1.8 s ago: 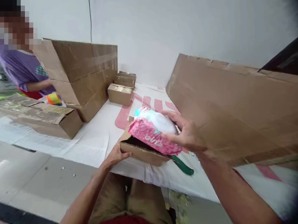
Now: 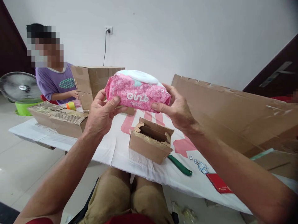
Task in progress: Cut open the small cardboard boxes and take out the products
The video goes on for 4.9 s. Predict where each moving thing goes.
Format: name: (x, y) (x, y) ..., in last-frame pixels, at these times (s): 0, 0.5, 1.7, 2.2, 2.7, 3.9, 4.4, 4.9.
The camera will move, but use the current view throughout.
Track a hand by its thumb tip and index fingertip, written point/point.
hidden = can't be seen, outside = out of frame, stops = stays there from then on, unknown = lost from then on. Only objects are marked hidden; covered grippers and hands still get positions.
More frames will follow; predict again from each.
pink wet wipes pack: (138, 91) (126, 96) (122, 114) (122, 114) (122, 114) hidden hidden hidden
small cardboard box with smooth taped flaps: (150, 141) (150, 141) (150, 141) (152, 140) (154, 143) (121, 115) (120, 114) (122, 110)
left hand: (122, 96)/(113, 90) (118, 101)/(116, 96) (125, 120)/(126, 117) (138, 136)/(138, 129) (140, 133)/(140, 130) (113, 119)/(109, 116) unknown
right hand: (150, 102)/(156, 82) (133, 104)/(137, 90) (139, 113)/(138, 113) (163, 128)/(160, 128) (167, 133)/(163, 127) (130, 124)/(134, 114) (128, 125)/(130, 119) (128, 120)/(131, 116)

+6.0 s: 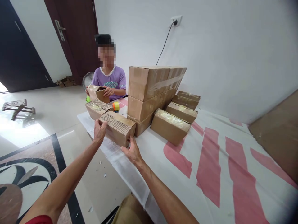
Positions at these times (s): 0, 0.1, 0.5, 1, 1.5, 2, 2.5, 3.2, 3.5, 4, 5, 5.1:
small cardboard box with corrugated front flap: (117, 128) (119, 133) (167, 188) outside outside (202, 222) (197, 218) outside outside outside outside outside
small cardboard box with corrugated rear flap: (98, 110) (98, 110) (98, 110) (98, 110) (98, 110) (98, 110) (98, 110) (98, 110) (98, 110) (125, 135) (128, 140) (128, 140)
left hand: (106, 121)/(104, 121) (106, 127)/(103, 126) (136, 186)/(133, 179) outside/(186, 209) (199, 223)/(194, 202) outside/(195, 201) (196, 223)/(193, 201) (185, 207)/(176, 179) (170, 172)/(168, 160) (154, 153)/(148, 144) outside outside

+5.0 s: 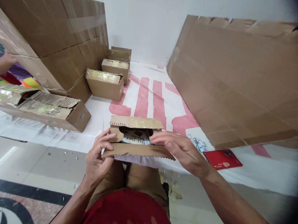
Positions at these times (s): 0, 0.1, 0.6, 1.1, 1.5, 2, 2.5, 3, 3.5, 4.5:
white Super Meal pouches: (136, 137) (136, 137) (136, 137) (128, 137) (126, 132) (150, 112) (70, 126) hidden (110, 65) (100, 89)
left hand: (110, 151)/(112, 153) (111, 151)/(113, 153) (112, 153)/(113, 154) (111, 154)/(113, 153) (108, 153)/(113, 147) (102, 150)/(94, 139) (106, 135)/(100, 114) (93, 134)/(104, 114) (101, 88)/(99, 82) (111, 103)/(105, 97)
right hand: (164, 141)/(152, 144) (145, 145)/(137, 145) (142, 123)/(136, 117) (142, 139)/(143, 143) (144, 123)/(140, 128) (167, 106)/(166, 104) unknown

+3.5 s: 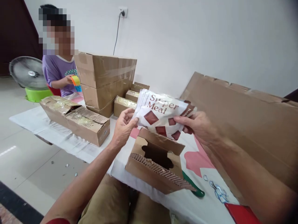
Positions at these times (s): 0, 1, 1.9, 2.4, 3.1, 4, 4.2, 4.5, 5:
small cardboard box with corrugated front flap: (157, 161) (157, 161) (157, 160) (157, 164) (129, 125) (123, 123) (122, 122) (120, 122) (123, 116)
white Super Meal pouches: (163, 114) (123, 113) (128, 112) (128, 112) (128, 112) (128, 112) (128, 112) (128, 112) hidden
left hand: (138, 117)/(133, 111) (127, 125)/(122, 118) (143, 162)/(135, 141) (140, 155)/(137, 148) (123, 139)/(115, 132) (104, 128)/(109, 118) (119, 137)/(121, 127) (125, 135)/(114, 127) (129, 128)/(120, 122)
right hand: (172, 119)/(174, 122) (128, 118)/(130, 121) (196, 162)/(188, 141) (167, 180)/(171, 163) (136, 132)/(140, 121) (130, 132)/(133, 121) (127, 130)/(132, 117) (136, 133)/(141, 125) (138, 138)/(138, 133)

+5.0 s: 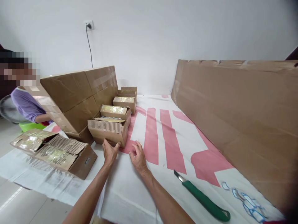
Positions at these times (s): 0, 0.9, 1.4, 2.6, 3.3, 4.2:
small cardboard box with corrugated front flap: (108, 131) (116, 116) (113, 120) stops
small cardboard box with corrugated rear flap: (67, 156) (67, 156) (67, 156) (85, 158) (124, 174) (123, 171)
green utility knife: (204, 199) (204, 199) (204, 199) (204, 199) (182, 182) (131, 172)
left hand: (118, 142)/(108, 137) (124, 125)/(116, 122) (102, 184)/(93, 170) (55, 154)/(58, 150) (96, 179)/(99, 171) (113, 177)/(109, 164)
right hand: (131, 152)/(130, 145) (133, 152)/(130, 147) (129, 147)/(129, 145) (103, 148)/(103, 145) (175, 177)/(173, 171) (134, 173)/(131, 172)

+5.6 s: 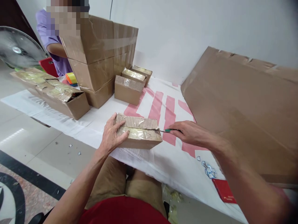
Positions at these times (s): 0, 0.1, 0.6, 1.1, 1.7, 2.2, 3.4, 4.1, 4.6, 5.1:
green utility knife: (168, 131) (173, 130) (173, 148) (176, 151) (179, 155) stops
scrap of clear tape: hidden hidden hidden (144, 122) (167, 137) (157, 156) (201, 205) hidden hidden hidden
left hand: (126, 131)/(124, 122) (127, 131)/(124, 120) (124, 135)/(121, 127) (124, 134)/(125, 122) (126, 136)/(126, 127) (156, 157)/(153, 157) unknown
right hand: (169, 129)/(167, 131) (176, 129)/(170, 130) (173, 148)/(172, 146) (141, 121)/(140, 122) (170, 136)/(169, 135) (160, 155)/(158, 152) (202, 202)/(198, 199) (211, 192)/(212, 185) (165, 142)/(165, 136) (160, 142)/(162, 141)

